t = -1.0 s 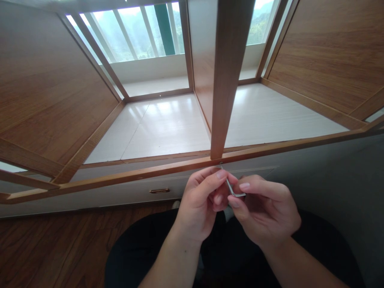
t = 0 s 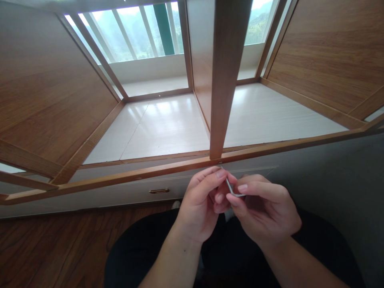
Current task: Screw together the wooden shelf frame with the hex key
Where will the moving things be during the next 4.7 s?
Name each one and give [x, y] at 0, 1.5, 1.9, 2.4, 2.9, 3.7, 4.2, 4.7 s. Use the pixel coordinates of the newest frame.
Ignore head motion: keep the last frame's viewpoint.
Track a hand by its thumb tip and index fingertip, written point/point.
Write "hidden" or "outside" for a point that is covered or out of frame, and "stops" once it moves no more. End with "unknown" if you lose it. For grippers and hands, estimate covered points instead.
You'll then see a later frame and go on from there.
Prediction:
left hand: [226, 168]/[235, 181] [227, 168]/[234, 182] [226, 168]/[232, 183] [223, 167]/[229, 183] [221, 168]/[226, 182] [220, 168]/[226, 179] [219, 168]/[226, 175] [220, 169]/[228, 176]
right hand: [227, 197]/[240, 192] [226, 194]/[234, 198] [227, 196]/[227, 206] [226, 196]/[224, 207] [226, 192]/[223, 209] [222, 195]/[219, 207] [219, 200]/[220, 197] [222, 199]/[225, 198]

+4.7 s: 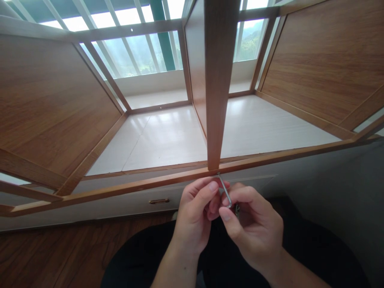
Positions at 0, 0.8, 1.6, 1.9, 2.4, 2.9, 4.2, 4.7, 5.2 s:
left hand: [218, 180]/[226, 186] [221, 180]/[229, 187] [223, 181]/[228, 186] [221, 181]/[228, 185] [218, 180]/[224, 190] [215, 179]/[221, 185] [200, 174]/[204, 173] stops
right hand: [222, 210]/[224, 209] [231, 208]/[225, 209] [225, 209]/[225, 217] [223, 208]/[224, 223] [224, 204]/[219, 220] [222, 207]/[219, 216] [224, 203]/[226, 203] [224, 204]/[224, 214] [219, 199]/[211, 215]

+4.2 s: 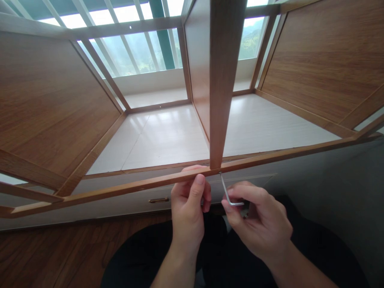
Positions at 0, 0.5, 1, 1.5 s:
silver L-shaped hex key: [227, 193] [228, 190] [227, 186] [212, 205]
left hand: [201, 173]/[205, 172] [202, 174]/[208, 171] [202, 173]/[207, 172] [202, 172]/[208, 186]
right hand: [225, 202]/[228, 202] [225, 203]/[226, 213] [221, 198]/[213, 214] [215, 220]/[221, 240]

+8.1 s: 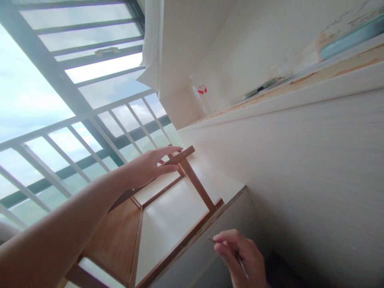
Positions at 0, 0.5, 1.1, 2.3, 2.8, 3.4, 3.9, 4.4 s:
silver L-shaped hex key: [241, 263] [208, 168] [196, 160] [194, 155] [196, 158] [200, 163] [200, 156] [197, 156]
small metal screw: [211, 239] [189, 159] [183, 154] [178, 155] [181, 157] [181, 157] [187, 157] [185, 156]
left hand: [182, 165]/[183, 150] [182, 166]/[184, 149] [182, 166]/[185, 150] [177, 168]/[183, 151] [176, 168]/[181, 152] [183, 158]/[181, 159] [183, 157]/[176, 164] [185, 157]/[179, 162]
right hand: [215, 233]/[213, 233] [193, 159]/[193, 163] [184, 153]/[188, 157] [178, 152]/[188, 162] [200, 163]/[197, 168] [189, 161]/[187, 160] [189, 159]/[196, 156] [185, 160]/[197, 157]

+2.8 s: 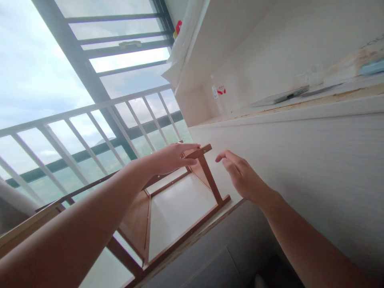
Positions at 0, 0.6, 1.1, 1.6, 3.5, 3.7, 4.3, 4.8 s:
silver L-shaped hex key: [219, 154] [223, 158] [222, 152] [219, 152] [216, 152] [215, 153] [207, 156] [215, 154]
small metal screw: [205, 150] [205, 150] [209, 152] [207, 151] [206, 152] [203, 154] [199, 156] [204, 153]
left hand: [198, 161]/[201, 147] [205, 152]/[201, 153] [206, 151]/[197, 157] [206, 152]/[199, 156] [205, 151]/[201, 151] stops
right hand: [223, 158]/[218, 163] [214, 155]/[210, 155] [212, 154]/[217, 152] [208, 154]/[217, 153] [215, 156]/[213, 152] [213, 157]/[212, 156] [212, 160]/[207, 155] [218, 157]/[217, 147]

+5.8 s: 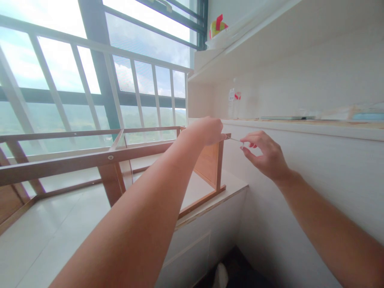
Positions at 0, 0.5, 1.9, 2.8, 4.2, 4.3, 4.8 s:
right hand: [244, 148]/[240, 142] [243, 149]/[239, 142] [239, 136]/[239, 142] [241, 141]/[240, 135] [238, 139]/[236, 140] [238, 137]/[237, 138] [241, 136]/[241, 135]

